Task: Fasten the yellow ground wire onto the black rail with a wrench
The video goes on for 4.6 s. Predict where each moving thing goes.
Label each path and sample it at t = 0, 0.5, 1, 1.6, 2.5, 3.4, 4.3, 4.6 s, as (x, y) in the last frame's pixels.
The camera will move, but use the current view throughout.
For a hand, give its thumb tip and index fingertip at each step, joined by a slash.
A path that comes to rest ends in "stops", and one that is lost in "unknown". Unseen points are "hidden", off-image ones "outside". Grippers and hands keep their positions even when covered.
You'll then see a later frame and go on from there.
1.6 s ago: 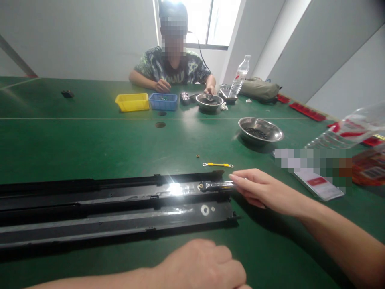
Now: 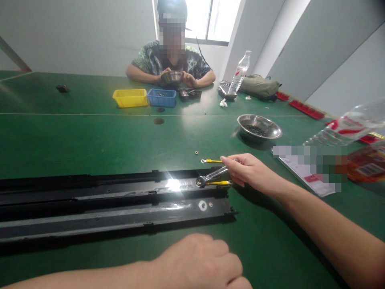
silver open-end wrench: (218, 173) (218, 172) (219, 174) (228, 174) (220, 173) (220, 177) (225, 173) (222, 177)
left hand: outside/(236, 285) outside/(238, 286) (246, 272)/(224, 281) (224, 245)/(213, 262) (198, 220)/(188, 195) (195, 220)/(192, 191) stops
right hand: (220, 160)/(234, 176) (221, 159)/(234, 175) (222, 161)/(237, 178) (235, 158)/(252, 183) (222, 158)/(237, 177) (223, 161)/(240, 184) (232, 159)/(253, 186) (227, 162)/(245, 188)

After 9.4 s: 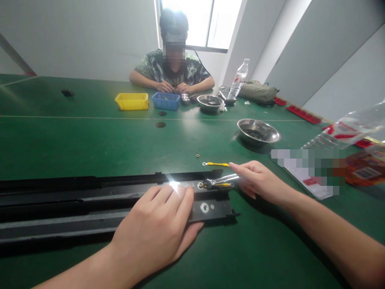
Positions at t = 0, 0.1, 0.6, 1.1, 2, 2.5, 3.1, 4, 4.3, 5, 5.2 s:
right hand: (228, 164)/(249, 184) (229, 163)/(248, 184) (225, 164)/(243, 187) (225, 164)/(242, 186) (226, 166)/(245, 186) (228, 165)/(247, 186) (235, 170)/(250, 191) (230, 165)/(239, 184) (228, 166)/(237, 184) (222, 166)/(232, 180) (223, 178)/(236, 192)

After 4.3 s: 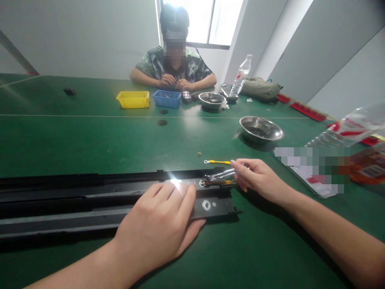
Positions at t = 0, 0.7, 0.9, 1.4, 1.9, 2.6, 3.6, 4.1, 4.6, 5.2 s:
silver open-end wrench: (224, 174) (222, 175) (223, 180) (226, 183) (230, 170) (224, 173) (223, 178) (224, 184) (227, 181) (225, 172)
right hand: (230, 164)/(240, 181) (224, 163)/(235, 178) (226, 176)/(239, 190) (232, 187)/(249, 200) (240, 159)/(250, 177) (228, 163)/(240, 178) (226, 172)/(242, 188) (230, 184)/(248, 199) (232, 178)/(248, 191) (230, 162)/(240, 178)

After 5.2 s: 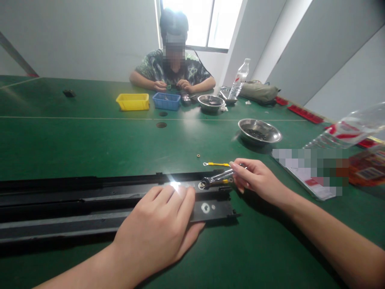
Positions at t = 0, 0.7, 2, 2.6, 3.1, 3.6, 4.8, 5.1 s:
silver open-end wrench: (224, 175) (222, 182) (225, 175) (221, 178) (223, 186) (228, 177) (225, 177) (223, 177)
right hand: (229, 165)/(238, 180) (225, 181)/(240, 193) (232, 163)/(240, 181) (227, 167)/(238, 183) (232, 189)/(250, 203) (233, 172)/(247, 186) (231, 167)/(242, 184) (230, 167)/(241, 184)

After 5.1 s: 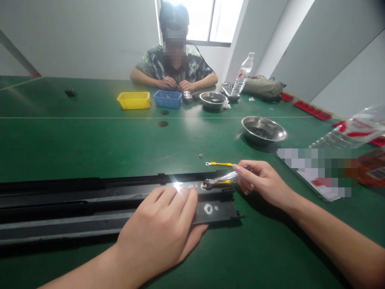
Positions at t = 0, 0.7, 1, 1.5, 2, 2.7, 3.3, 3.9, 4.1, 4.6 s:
silver open-end wrench: (226, 177) (225, 179) (225, 179) (226, 179) (227, 179) (226, 179) (225, 178) (224, 178) (224, 179) (225, 189)
right hand: (234, 167)/(245, 184) (229, 168)/(243, 186) (229, 169)/(242, 186) (231, 169)/(241, 187) (231, 170)/(241, 186) (232, 169)/(241, 186) (231, 168)/(240, 185) (228, 167)/(240, 183) (227, 166)/(239, 181) (232, 187)/(248, 201)

